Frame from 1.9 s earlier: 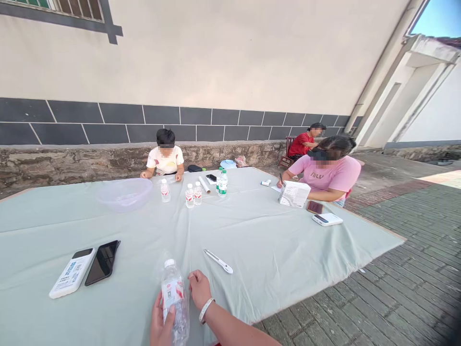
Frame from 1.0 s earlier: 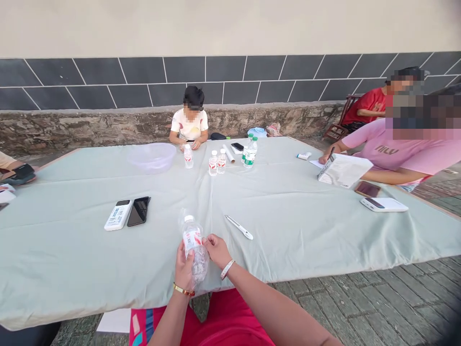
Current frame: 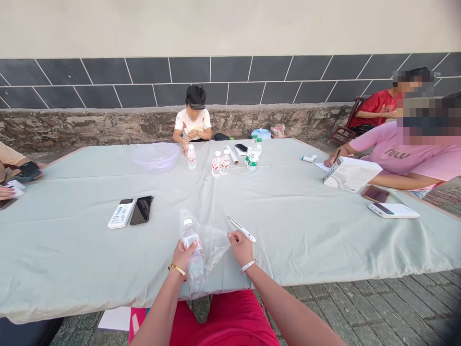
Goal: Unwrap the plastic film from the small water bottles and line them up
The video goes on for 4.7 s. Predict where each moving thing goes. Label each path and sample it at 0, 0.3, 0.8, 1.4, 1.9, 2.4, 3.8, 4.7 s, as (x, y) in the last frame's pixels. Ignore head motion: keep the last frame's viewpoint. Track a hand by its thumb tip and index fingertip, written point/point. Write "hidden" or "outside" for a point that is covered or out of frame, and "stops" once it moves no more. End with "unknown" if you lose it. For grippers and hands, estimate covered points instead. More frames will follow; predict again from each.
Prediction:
small water bottle with red and white label: (193, 251) (198, 250) (197, 247) (216, 235) (219, 220) (223, 206) stops
clear plastic film: (207, 252) (207, 255) (188, 263) (176, 237) (162, 234) (188, 295) (185, 268) (194, 271)
left hand: (196, 238)/(194, 243) (183, 238)/(177, 235) (176, 243)/(179, 246) (152, 240)/(140, 230) (158, 256)/(159, 259) (196, 292)/(187, 305) (175, 260)/(174, 265) unknown
right hand: (228, 232)/(230, 241) (230, 239)/(228, 235) (189, 249)/(199, 230) (211, 233)/(211, 232) unknown

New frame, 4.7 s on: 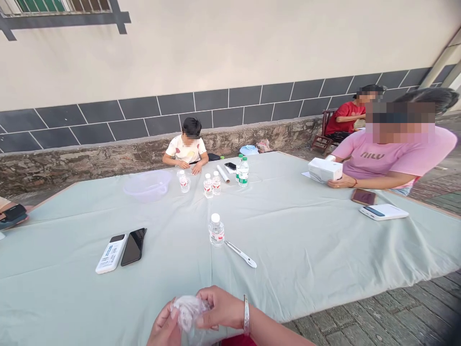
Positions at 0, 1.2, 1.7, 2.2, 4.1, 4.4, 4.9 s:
small water bottle with red and white label: (216, 231) (216, 231) (210, 204) (208, 186) stops
small water bottle with red and white label: (184, 182) (184, 182) (184, 182) (184, 182) (194, 257) (192, 259) (190, 261)
clear plastic film: (189, 315) (176, 288) hidden hidden hidden hidden hidden
clear plastic film: hidden (185, 183) (185, 183) (185, 183) (197, 266) (195, 264) (191, 266)
white utility knife: (241, 254) (241, 254) (241, 254) (241, 254) (241, 254) (238, 251) (208, 250)
right hand: (193, 326)/(198, 315) (221, 256)/(225, 242) (209, 215)/(213, 211) (208, 207)/(209, 202) (202, 261)/(202, 264) (241, 254)/(241, 256) (207, 248)/(206, 253)

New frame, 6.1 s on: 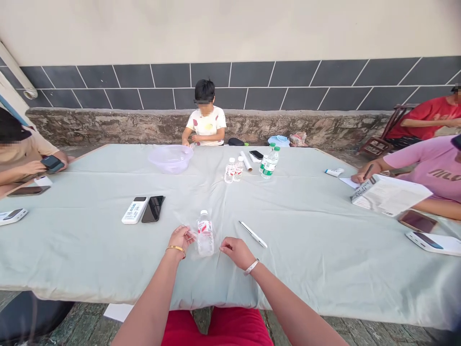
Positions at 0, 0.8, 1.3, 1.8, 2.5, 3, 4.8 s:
small water bottle with red and white label: (205, 235) (223, 238) (228, 209) (225, 173) stops
clear plastic film: (200, 239) (184, 246) (168, 227) (200, 292) (200, 261) (201, 249) (170, 156)
left hand: (190, 227)/(185, 233) (162, 246)/(160, 247) (164, 253)/(161, 252) (196, 279)/(193, 271) (196, 258)/(194, 260) (203, 258)/(206, 253) (174, 155)/(172, 154)
right hand: (222, 247)/(223, 252) (220, 238)/(222, 228) (224, 217)/(229, 206) (191, 264)/(175, 265) (200, 256)/(203, 256) (208, 257)/(200, 250) (216, 194)/(215, 189)

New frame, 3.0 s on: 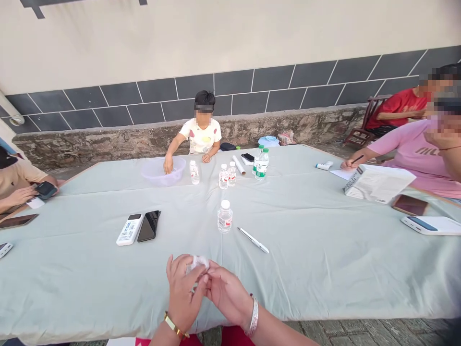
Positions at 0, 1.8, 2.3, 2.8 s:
small water bottle with red and white label: (194, 173) (194, 173) (195, 170) (200, 194)
clear plastic film: (200, 264) (162, 167) hidden hidden
clear plastic film: (194, 175) (194, 175) (195, 172) (200, 197)
left hand: (202, 274)/(205, 268) (165, 168)/(163, 166) (165, 201)/(163, 201) (175, 228)/(176, 232)
right hand: (206, 273)/(197, 266) (212, 202)/(210, 197) (194, 181)/(203, 174) (200, 204)/(205, 204)

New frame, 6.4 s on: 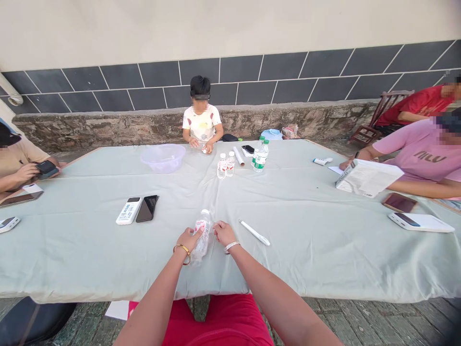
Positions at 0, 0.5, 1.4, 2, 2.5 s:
clear plastic film: (202, 242) (206, 242) (202, 252) (187, 246) (189, 249)
left hand: (201, 228)/(195, 234) (199, 228)/(198, 237) (190, 228)/(191, 234) (173, 225)/(174, 232) (174, 257)/(172, 234)
right hand: (216, 224)/(214, 229) (224, 222)/(221, 227) (214, 242)/(211, 233) (200, 236)/(209, 220) (205, 240)/(214, 219)

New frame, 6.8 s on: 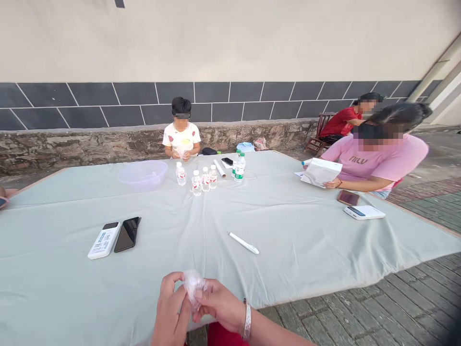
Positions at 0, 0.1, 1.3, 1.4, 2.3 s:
small water bottle with red and white label: (181, 174) (181, 174) (180, 172) (181, 175) (202, 254)
clear plastic film: (193, 286) (192, 273) hidden hidden hidden
left hand: (186, 294)/(193, 290) (190, 285)/(194, 273) (154, 183)/(152, 183) (151, 194)/(151, 194) (199, 254)/(195, 253)
right hand: (195, 295)/(187, 300) (192, 276)/(189, 288) (179, 183)/(186, 178) unknown

